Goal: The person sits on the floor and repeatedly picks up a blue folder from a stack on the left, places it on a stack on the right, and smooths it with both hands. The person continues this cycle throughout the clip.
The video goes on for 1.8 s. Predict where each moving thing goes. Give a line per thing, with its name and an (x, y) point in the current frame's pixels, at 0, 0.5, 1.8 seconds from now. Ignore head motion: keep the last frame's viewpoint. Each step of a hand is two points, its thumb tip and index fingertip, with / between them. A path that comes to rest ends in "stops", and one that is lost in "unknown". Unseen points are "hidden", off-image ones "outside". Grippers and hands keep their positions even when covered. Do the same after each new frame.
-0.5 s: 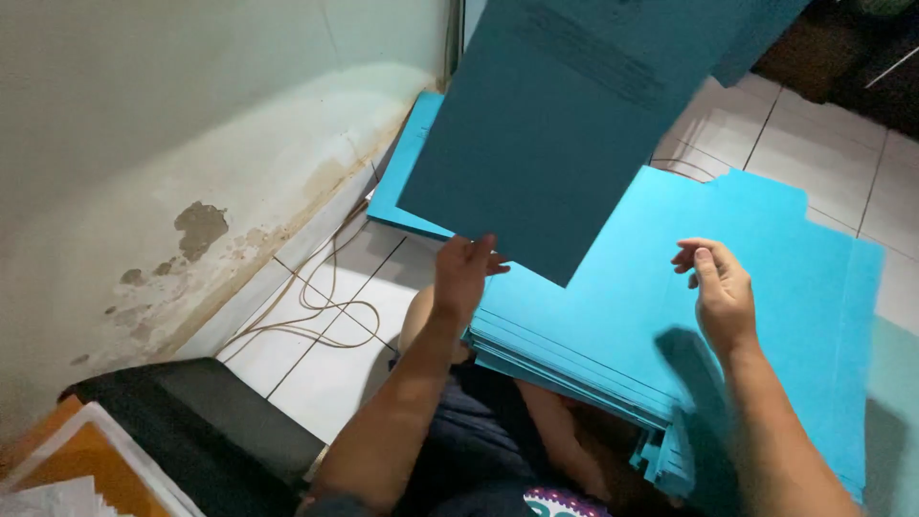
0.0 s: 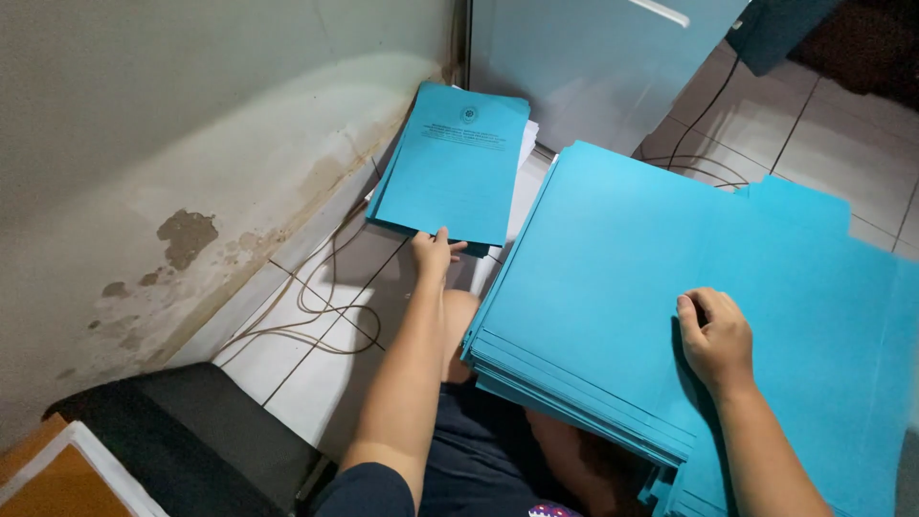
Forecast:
left hand: (441, 228)/(435, 233) (435, 225)/(438, 237) (464, 241)/(466, 242)

